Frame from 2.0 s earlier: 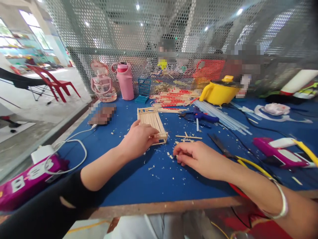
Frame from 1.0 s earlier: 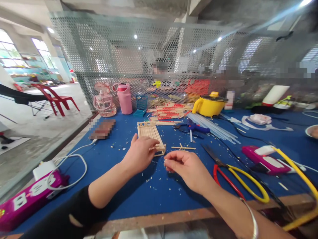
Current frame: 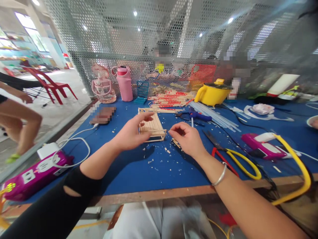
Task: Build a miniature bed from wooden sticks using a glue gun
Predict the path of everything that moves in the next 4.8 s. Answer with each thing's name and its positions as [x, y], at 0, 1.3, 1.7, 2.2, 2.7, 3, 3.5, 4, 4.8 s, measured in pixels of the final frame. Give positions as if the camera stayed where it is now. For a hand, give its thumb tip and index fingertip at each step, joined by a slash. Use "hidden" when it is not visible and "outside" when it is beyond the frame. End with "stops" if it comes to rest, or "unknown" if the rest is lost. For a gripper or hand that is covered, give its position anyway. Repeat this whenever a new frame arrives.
left hand: [149, 132]/[155, 116] [146, 129]/[144, 125] [155, 134]/[154, 135] [156, 132]/[155, 133] [154, 132]/[155, 132] [154, 131]/[155, 132] [153, 132]/[154, 133] [152, 132]/[150, 134] [150, 131]/[149, 135]
right hand: [170, 130]/[171, 131] [172, 126]/[172, 128] [162, 132]/[160, 132] [155, 128]/[154, 129] [154, 129]/[152, 131] [158, 129]/[154, 131] [155, 131]/[151, 130] [171, 123]/[168, 126] [214, 152]/[214, 145]

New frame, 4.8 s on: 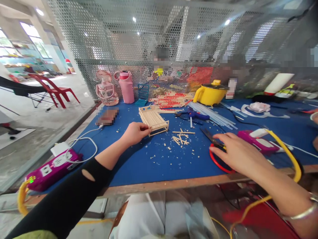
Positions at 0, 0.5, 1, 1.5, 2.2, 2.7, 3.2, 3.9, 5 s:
miniature wooden stick bed: [154, 120] [153, 120] [153, 121] [152, 120] [152, 119] [152, 120] [153, 120] [157, 118] [161, 121]
short wooden stick piece: hidden hidden hidden [154, 130] [151, 130] hidden hidden [147, 121] [149, 115]
right hand: [211, 148]/[211, 142] [163, 144]/[165, 146] [165, 143]/[170, 146] [155, 134]/[157, 136] [153, 130]/[153, 130] [171, 139]/[172, 143] [197, 145]/[198, 143] [169, 121]/[165, 107] [151, 117]/[144, 110]

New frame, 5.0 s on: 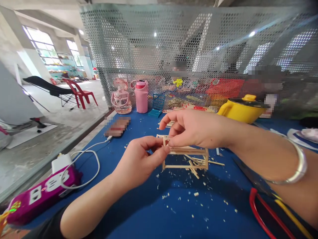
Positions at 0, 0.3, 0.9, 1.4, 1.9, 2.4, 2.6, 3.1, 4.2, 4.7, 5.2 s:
miniature wooden stick bed: [183, 151] [183, 153] [182, 150] [179, 147] [178, 150] [176, 151] [175, 151] [176, 155] [182, 149] [180, 145] [189, 150]
scissors with red and yellow handles: [261, 189] [261, 189] [261, 189] [261, 189] [261, 189] [261, 189] [261, 189] [261, 189] [268, 198] [276, 202] [292, 210]
short wooden stick piece: [167, 142] [165, 142] [163, 141] [161, 140] [161, 140] [158, 138] [158, 138] hidden hidden hidden hidden
left hand: [171, 148]/[171, 153] [169, 146]/[171, 152] [170, 147]/[169, 143] [168, 145]/[170, 137] [168, 146]/[168, 141] [163, 140]/[164, 141] [160, 138]/[162, 141] [163, 141]/[165, 144] [166, 137]/[168, 141] [166, 130]/[169, 134] [178, 140]/[177, 144]
right hand: [169, 146]/[161, 133] [168, 145]/[160, 132] [168, 141]/[162, 129] [166, 139]/[159, 126] [163, 140]/[159, 125] [161, 138]/[159, 125] [162, 138]/[159, 129] [176, 143]/[171, 136] [264, 209]/[257, 199] unknown

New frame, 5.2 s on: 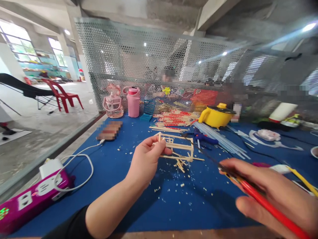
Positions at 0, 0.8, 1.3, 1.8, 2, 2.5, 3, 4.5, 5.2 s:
miniature wooden stick bed: [175, 146] [177, 148] [170, 140] [147, 137] stops
scissors with red and yellow handles: [238, 179] [208, 171] [217, 174] [200, 159] [197, 160] [191, 164] [190, 166] [190, 162] [191, 166]
short wooden stick piece: hidden hidden hidden hidden hidden [167, 140] [167, 148] hidden hidden
left hand: [167, 139]/[166, 142] [170, 143]/[169, 144] [164, 142]/[163, 138] [148, 154]/[141, 141] [158, 144]/[155, 142] [169, 141]/[169, 149] [179, 153]/[180, 162] [178, 152]/[179, 160] [182, 161]/[185, 161]
right hand: [225, 190]/[214, 164] [196, 187]/[193, 168] [204, 182]/[199, 167] [190, 160]/[186, 153] [191, 167]/[186, 158] [186, 174]/[180, 163] [181, 183]/[180, 160] [178, 176]/[187, 161] [181, 180]/[188, 163]

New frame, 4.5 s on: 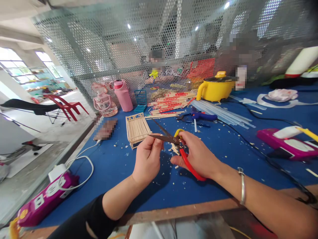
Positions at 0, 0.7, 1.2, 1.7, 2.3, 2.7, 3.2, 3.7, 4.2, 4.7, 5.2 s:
scissors with red and yellow handles: [179, 144] [178, 147] [179, 148] [181, 140] [261, 168] [232, 148] [228, 145] stops
left hand: [161, 137]/[164, 145] [166, 145]/[170, 144] [163, 141]/[167, 147] [163, 137]/[165, 139] [174, 151]/[176, 159] [173, 150]/[174, 161] [156, 138]/[158, 151] [134, 147]/[129, 140] [142, 137]/[141, 139] [142, 140]/[140, 141] [142, 140]/[141, 141]
right hand: [167, 160]/[176, 143] [170, 163]/[175, 145] [183, 154]/[180, 152] [180, 149]/[178, 143] [243, 169]/[261, 185] [212, 149]/[220, 146] [159, 138]/[155, 140] [144, 139]/[145, 140] [141, 133]/[141, 134] [139, 136]/[139, 137] [139, 136]/[141, 139]

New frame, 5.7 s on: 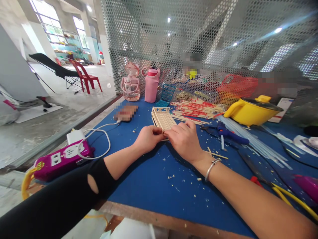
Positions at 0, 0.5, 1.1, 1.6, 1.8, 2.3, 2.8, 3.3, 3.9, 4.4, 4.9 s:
right hand: [168, 133]/[167, 135] [169, 133]/[167, 123] [175, 129]/[174, 130] [169, 135]/[164, 133] [169, 135]/[162, 133] [169, 135]/[163, 133] [182, 130]/[175, 123] [174, 133]/[169, 130] [166, 132]/[166, 134] stops

